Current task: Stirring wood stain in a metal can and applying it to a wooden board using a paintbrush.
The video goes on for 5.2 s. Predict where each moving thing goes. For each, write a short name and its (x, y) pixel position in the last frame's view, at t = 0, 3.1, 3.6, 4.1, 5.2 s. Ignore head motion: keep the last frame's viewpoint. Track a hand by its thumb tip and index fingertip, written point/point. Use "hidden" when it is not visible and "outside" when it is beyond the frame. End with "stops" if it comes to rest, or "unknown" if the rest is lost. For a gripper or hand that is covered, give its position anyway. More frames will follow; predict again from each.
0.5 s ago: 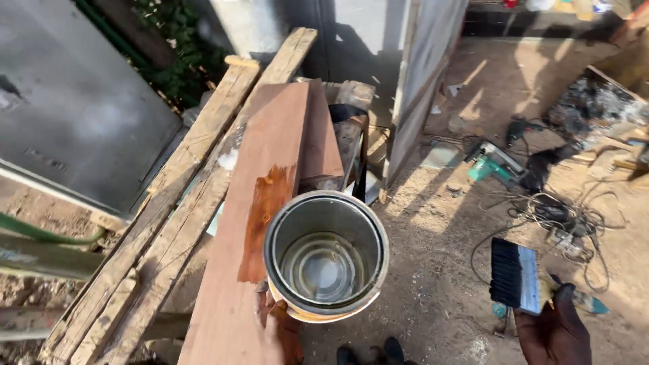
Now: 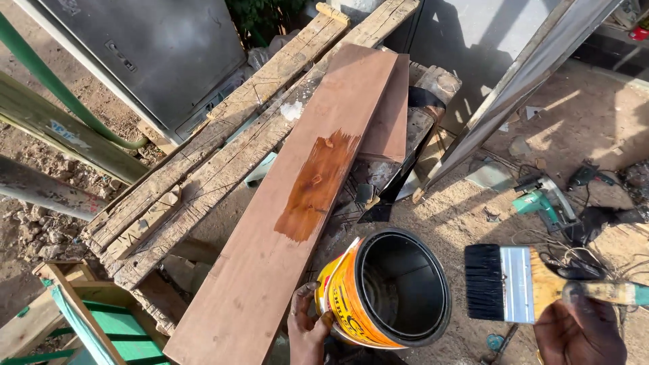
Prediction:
yellow metal can of wood stain: (383, 290) (444, 316) (411, 299) (417, 304) (421, 323)
paintbrush with teal-tipped wooden handle: (542, 286) hidden hidden (482, 325) (499, 349)
left hand: (334, 309)/(321, 288) (393, 307)/(380, 280) (365, 300)/(350, 280) (370, 303)/(354, 282) (359, 310)/(350, 279)

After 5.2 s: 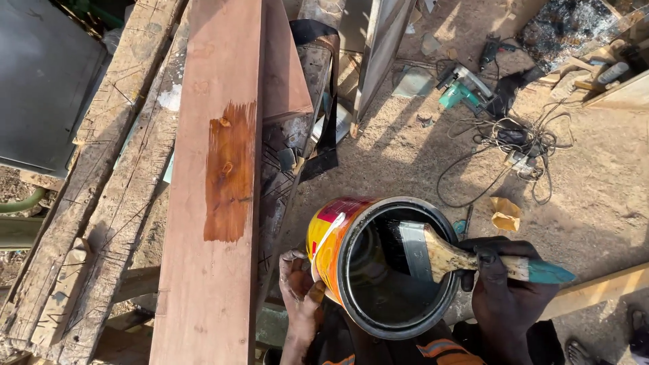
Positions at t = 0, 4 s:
yellow metal can of wood stain: (383, 266) (370, 258)
paintbrush with teal-tipped wooden handle: (454, 259) (439, 269)
left hand: (322, 283)/(306, 255) (306, 248)/(316, 234)
right hand: (488, 252)/(491, 254) (457, 291)/(458, 271)

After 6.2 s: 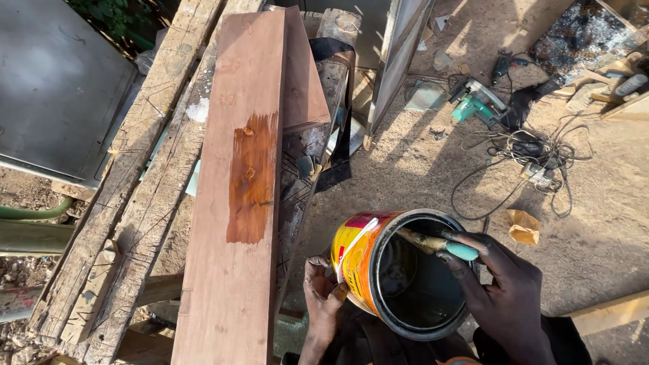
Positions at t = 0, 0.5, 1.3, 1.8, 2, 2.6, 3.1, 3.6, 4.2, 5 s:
yellow metal can of wood stain: (404, 273) (408, 278) (407, 272) (403, 270) (406, 274) (410, 276) (398, 271) (387, 269) (387, 283) (406, 267)
paintbrush with teal-tipped wooden handle: (431, 243) (411, 263) (414, 262) (415, 275) (413, 276) (416, 279) (427, 275) (444, 265) (455, 275) (478, 259)
left hand: (346, 285)/(331, 265) (349, 287)/(334, 266) (347, 286)/(334, 268) (346, 285)/(331, 268) (347, 286)/(331, 270) (348, 288)/(331, 270) (339, 289)/(328, 274) (328, 290)/(321, 274) (328, 296)/(320, 277) (352, 274)/(348, 257)
right hand: (452, 260)/(456, 237) (417, 266)/(406, 250) (436, 278)/(427, 254) (420, 290)/(419, 265) (416, 289)/(411, 269) (415, 291)/(413, 273) (447, 291)/(462, 270) (472, 278)/(497, 259) (487, 289)/(516, 272) (499, 280)/(522, 264)

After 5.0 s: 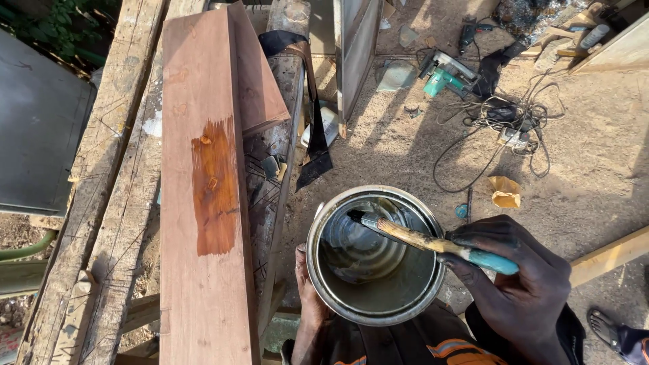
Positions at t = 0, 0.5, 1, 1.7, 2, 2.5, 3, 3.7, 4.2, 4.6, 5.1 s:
yellow metal can of wood stain: (374, 254) (429, 243) (491, 231) (570, 171) (644, 150) outside outside outside outside outside outside
paintbrush with teal-tipped wooden handle: (424, 241) (494, 227) (596, 222) outside outside outside outside outside outside outside outside
left hand: (321, 269)/(318, 253) (375, 244)/(367, 214) (440, 216)/(446, 221) (538, 130)/(538, 119) (601, 112)/(603, 103) outside outside outside outside outside outside
right hand: (446, 259)/(465, 241) (511, 243)/(522, 233) (598, 238)/(612, 229) outside outside outside outside outside outside outside outside

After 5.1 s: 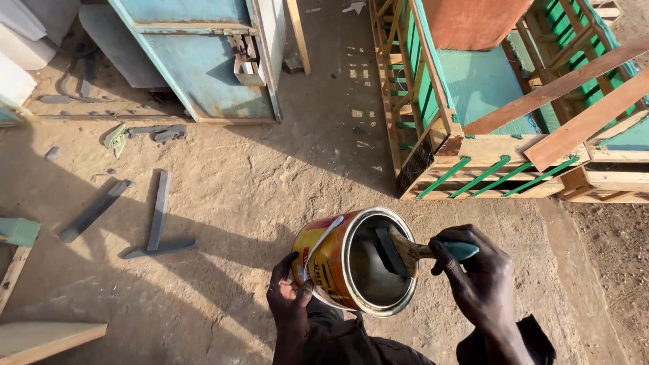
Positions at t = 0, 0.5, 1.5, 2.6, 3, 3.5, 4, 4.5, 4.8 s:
yellow metal can of wood stain: (355, 262) (343, 120) outside outside outside outside outside outside outside
paintbrush with teal-tipped wooden handle: (418, 251) (408, 88) outside outside outside outside outside outside outside
left hand: (313, 279)/(295, 255) (314, 129)/(303, 117) outside outside outside outside outside outside outside
right hand: (435, 243)/(432, 247) (426, 78)/(430, 82) outside outside outside outside outside outside outside

